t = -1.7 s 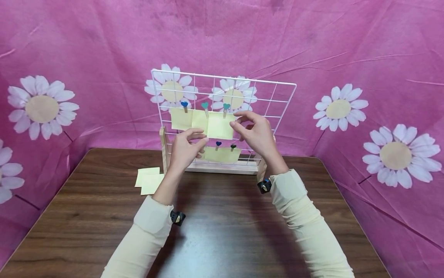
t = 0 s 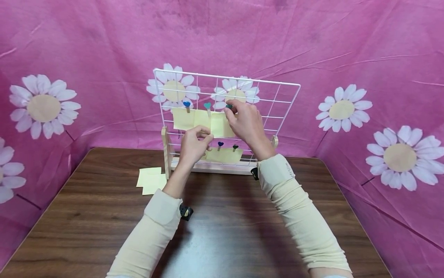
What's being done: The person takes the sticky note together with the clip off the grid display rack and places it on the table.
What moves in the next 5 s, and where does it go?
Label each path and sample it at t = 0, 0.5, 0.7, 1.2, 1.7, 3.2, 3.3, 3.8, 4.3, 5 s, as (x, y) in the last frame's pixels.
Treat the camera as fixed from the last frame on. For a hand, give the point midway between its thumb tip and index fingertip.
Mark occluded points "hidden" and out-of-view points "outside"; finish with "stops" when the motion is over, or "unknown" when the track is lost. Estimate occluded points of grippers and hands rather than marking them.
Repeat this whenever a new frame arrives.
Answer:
yellow sticky note: (223, 125) (223, 126) (223, 126) (222, 127) (221, 133) (211, 139) (210, 141) (204, 143) (199, 146) (191, 156)
teal heart clip: (229, 107) (230, 107) (230, 107) (232, 105) (238, 107) (259, 137) (259, 138) (261, 144) (263, 150) (266, 159)
left hand: (216, 134) (216, 132) (215, 132) (214, 133) (212, 138) (201, 144) (201, 146) (194, 148) (189, 152) (181, 161)
right hand: (229, 104) (229, 105) (229, 105) (232, 102) (239, 102) (264, 134) (264, 135) (264, 142) (269, 149) (271, 158)

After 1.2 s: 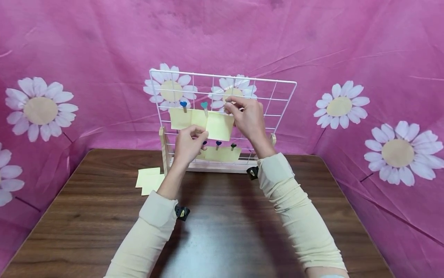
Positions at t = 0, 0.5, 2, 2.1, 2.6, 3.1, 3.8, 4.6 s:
yellow sticky note: (219, 127) (218, 133) (208, 139) (208, 140) (202, 142) (197, 145) (189, 156) (179, 164)
teal heart clip: (228, 104) (235, 106) (257, 135) (257, 136) (259, 143) (261, 149) (264, 158) (266, 171)
left hand: (211, 133) (209, 137) (199, 144) (198, 145) (192, 148) (187, 151) (179, 161) (168, 171)
right hand: (229, 101) (235, 101) (261, 132) (261, 133) (262, 140) (266, 147) (269, 156) (274, 169)

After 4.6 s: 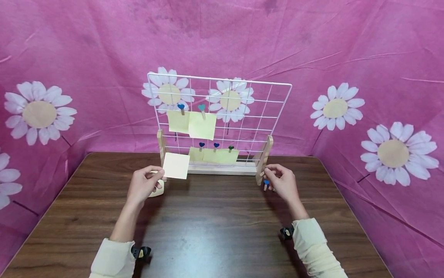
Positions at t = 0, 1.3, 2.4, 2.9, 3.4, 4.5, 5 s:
yellow sticky note: (176, 166) (164, 183) (159, 191) stops
teal heart clip: (264, 172) (265, 183) stops
left hand: (166, 173) (154, 190) (149, 201) (149, 202) (148, 199) (157, 188) (165, 179)
right hand: (271, 170) (274, 183) (274, 187) (273, 186) (274, 184) (266, 172) (260, 166)

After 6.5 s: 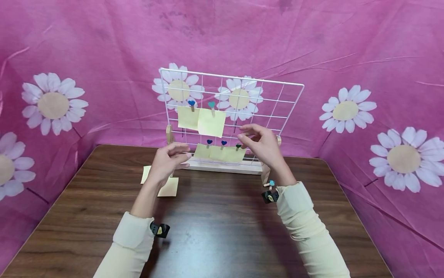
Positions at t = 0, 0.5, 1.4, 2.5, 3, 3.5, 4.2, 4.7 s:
teal heart clip: (212, 107) (212, 107) (212, 107) (212, 104) (213, 103) (214, 105) (218, 101) (226, 104)
left hand: (192, 152) (200, 140) (206, 128) (205, 127) (205, 127) (205, 125) (203, 129) (200, 131)
right hand: (243, 132) (236, 124) (216, 104) (211, 101) (211, 102) (212, 104) (216, 99) (225, 102)

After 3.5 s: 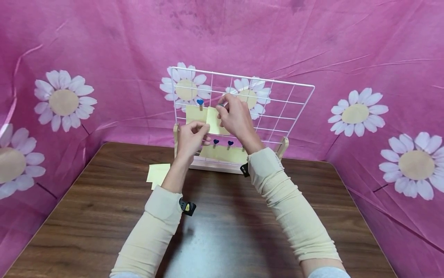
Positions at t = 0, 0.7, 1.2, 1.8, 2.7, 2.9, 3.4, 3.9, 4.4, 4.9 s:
yellow sticky note: (217, 122) (217, 124) (216, 124) (207, 128) (198, 140) (197, 142) (194, 147) (190, 153) (188, 162) (188, 167)
teal heart clip: (222, 105) (227, 101) (235, 105) (253, 120) (272, 144) (272, 148) (271, 158) (270, 165) (270, 174) (271, 178)
left hand: (213, 125) (211, 129) (209, 131) (199, 135) (190, 147) (189, 149) (185, 154) (182, 161) (180, 169) (179, 174)
right hand: (221, 104) (225, 100) (234, 102) (254, 118) (277, 141) (278, 145) (280, 156) (279, 165) (279, 175) (280, 178)

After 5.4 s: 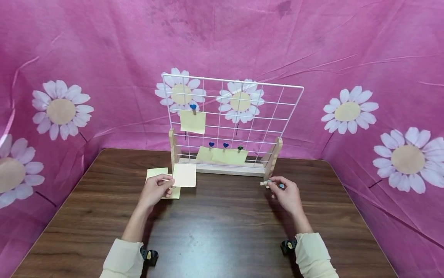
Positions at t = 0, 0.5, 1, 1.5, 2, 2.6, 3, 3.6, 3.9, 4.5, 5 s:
left hand: (176, 182) (176, 184) (177, 186) (178, 187) (177, 188) (176, 187) (174, 188) (175, 183) (175, 180) (176, 173) (179, 165)
right hand: (275, 183) (274, 187) (274, 189) (273, 191) (272, 193) (271, 193) (272, 191) (269, 185) (266, 181) (257, 171) (248, 159)

